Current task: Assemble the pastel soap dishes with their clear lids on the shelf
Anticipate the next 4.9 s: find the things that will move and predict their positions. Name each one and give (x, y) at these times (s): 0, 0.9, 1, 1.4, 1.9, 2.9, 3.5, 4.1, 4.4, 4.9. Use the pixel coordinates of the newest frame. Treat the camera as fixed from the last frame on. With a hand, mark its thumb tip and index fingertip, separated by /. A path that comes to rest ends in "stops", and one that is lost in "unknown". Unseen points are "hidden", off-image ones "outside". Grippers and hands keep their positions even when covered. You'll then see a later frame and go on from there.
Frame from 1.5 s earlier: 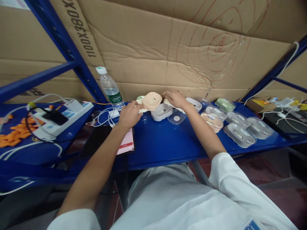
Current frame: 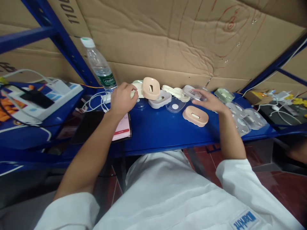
peach soap dish: (195, 116) (191, 114) (191, 114) (177, 91) (181, 105) stops
cream soap dish tray: (137, 88) (136, 90) (136, 90) (136, 90) (130, 89) stops
cream soap dish tray: hidden (190, 120) (190, 120) (190, 120) (189, 120) (196, 110) (176, 98) stops
grey soap dish: (214, 103) (214, 103) (214, 103) (214, 103) (214, 103) (214, 103) (212, 103) (210, 102) (208, 102) (160, 89)
clear plastic lid: (214, 101) (214, 101) (214, 101) (214, 101) (214, 101) (214, 101) (212, 101) (211, 101) (208, 100) (160, 85)
left hand: (136, 93)/(137, 91) (135, 93)/(136, 93) (134, 93)/(135, 93) (135, 94)/(136, 94) (142, 97)/(144, 92) (142, 96)/(144, 94) (145, 99)/(148, 98) (147, 100)/(149, 99) (146, 100)/(148, 99) (150, 101)/(144, 73)
right hand: (191, 102)/(190, 91) (195, 119)/(190, 115) (197, 118)/(192, 115) (187, 94)/(183, 92) (186, 111)/(182, 107) (203, 109)/(199, 107) (197, 92)/(197, 85) (208, 108)/(215, 98) (205, 104)/(212, 97) (163, 99)/(162, 77)

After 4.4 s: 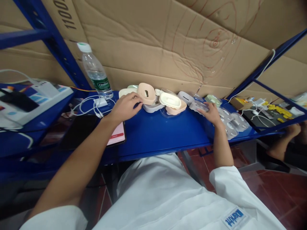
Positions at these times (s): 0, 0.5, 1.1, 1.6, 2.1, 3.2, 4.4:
grey soap dish: (199, 106) (156, 93) (138, 89) (133, 84) (136, 87) (151, 85) (150, 86)
clear plastic lid: (200, 105) (157, 90) (156, 83) hidden hidden hidden hidden
cream soap dish tray: hidden hidden hidden hidden (132, 97) (123, 88) (126, 88)
left hand: (141, 103)/(143, 102) (147, 104)/(140, 77) (139, 96)/(127, 78) (134, 91)/(119, 75) (137, 94)/(127, 77) (122, 92)/(116, 88) (124, 94)/(125, 93)
right hand: (197, 109)/(202, 102) (159, 103)/(158, 82) (154, 88)/(154, 80) (154, 86)/(153, 77) (142, 93)/(137, 91) (157, 84)/(153, 79) (196, 101)/(194, 93)

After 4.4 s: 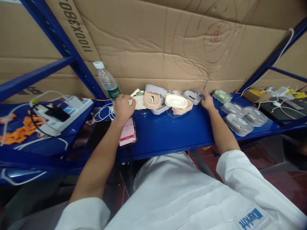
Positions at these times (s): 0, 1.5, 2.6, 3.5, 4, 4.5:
clear plastic lid: (202, 95) (177, 93) stops
grey soap dish: (238, 125) (234, 122) (133, 85) (135, 84) (137, 81) (171, 77)
clear plastic lid: (239, 123) (234, 121) (139, 81) (156, 88) stops
cream soap dish tray: hidden hidden hidden hidden (141, 92) (132, 92)
left hand: (133, 100)/(134, 99) (138, 102)/(137, 101) (133, 91)/(128, 83) (128, 91)/(127, 87) (131, 92)/(130, 87) (130, 97)/(124, 88)
right hand: (202, 98)/(200, 91) (231, 122)/(240, 112) (140, 87)/(138, 75) (149, 84)/(144, 75) (140, 83)/(142, 85) (170, 79)/(174, 82)

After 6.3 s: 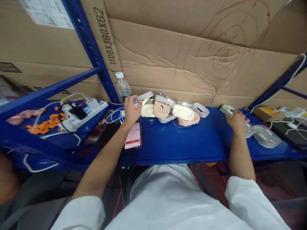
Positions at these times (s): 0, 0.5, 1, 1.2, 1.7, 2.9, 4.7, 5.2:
grey soap dish: (248, 130) (238, 122) (230, 116) (197, 104) (146, 95) (153, 86) (153, 91) (153, 91)
clear plastic lid: (249, 128) (238, 120) (231, 114) (198, 101) (155, 84) hidden (175, 97) (175, 97)
cream soap dish tray: hidden hidden hidden hidden (149, 103) (151, 100) (158, 105) (156, 106)
left hand: (140, 102)/(138, 97) (144, 105)/(143, 99) (147, 105)/(146, 100) (154, 108)/(152, 96) (144, 100)/(140, 87) (147, 102)/(141, 89) (157, 110)/(149, 98) (156, 110)/(147, 97)

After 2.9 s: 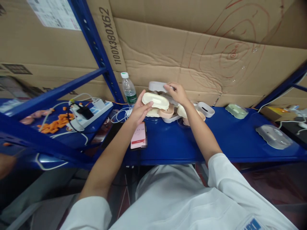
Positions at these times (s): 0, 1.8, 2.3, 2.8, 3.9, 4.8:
grey soap dish: (159, 86) (147, 94) stops
cream soap dish tray: (155, 100) (162, 105) (160, 106) (160, 106) (162, 107) (161, 108)
grey soap dish: (274, 137) (274, 137) (274, 137) hidden (221, 120) (152, 97)
clear plastic lid: (274, 135) (274, 135) (274, 135) hidden (223, 118) (185, 89)
left hand: (152, 102)/(145, 89) (162, 109)/(153, 97) (161, 109)/(151, 97) (153, 103)/(146, 96) (157, 107)/(157, 101) (151, 101)/(141, 87)

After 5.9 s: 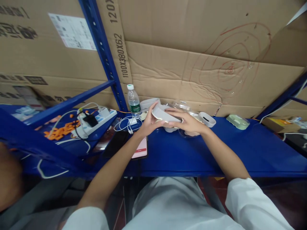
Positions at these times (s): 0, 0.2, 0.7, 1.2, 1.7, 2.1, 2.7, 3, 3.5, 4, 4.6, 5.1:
grey soap dish: (165, 114) (176, 114) (202, 112) (203, 112) (206, 116) stops
cream soap dish tray: (162, 120) (172, 124) (180, 125) (177, 123) (184, 123) (187, 121) (186, 126) stops
green soap dish: (238, 121) (238, 121) (238, 121) (238, 121) (238, 121) (238, 121) (234, 120) (234, 122) (165, 116) (153, 110) (155, 112) (183, 107)
clear plastic lid: (238, 120) (238, 120) (238, 120) (238, 120) (238, 120) (238, 120) (234, 119) (235, 120) (165, 113) (171, 100) hidden hidden
left hand: (164, 123)/(158, 102) (170, 129)/(165, 107) (172, 129)/(164, 115) (170, 127)/(162, 118) (171, 129)/(168, 116) (169, 129)/(171, 120) (166, 124)/(168, 121) (167, 125)/(169, 123) (163, 119)/(157, 101) (152, 109)/(143, 100) (151, 110)/(147, 100) (158, 113)/(148, 101)
right hand: (169, 124)/(163, 114) (185, 118)/(179, 114) (201, 113)/(202, 113) (203, 111)/(205, 107) (179, 128)/(174, 122) (184, 125)/(183, 119) (229, 120)/(239, 117) (231, 120)/(240, 118) (164, 123)/(161, 107) (167, 106)/(168, 97) (159, 115)/(155, 113) (189, 109)/(185, 108)

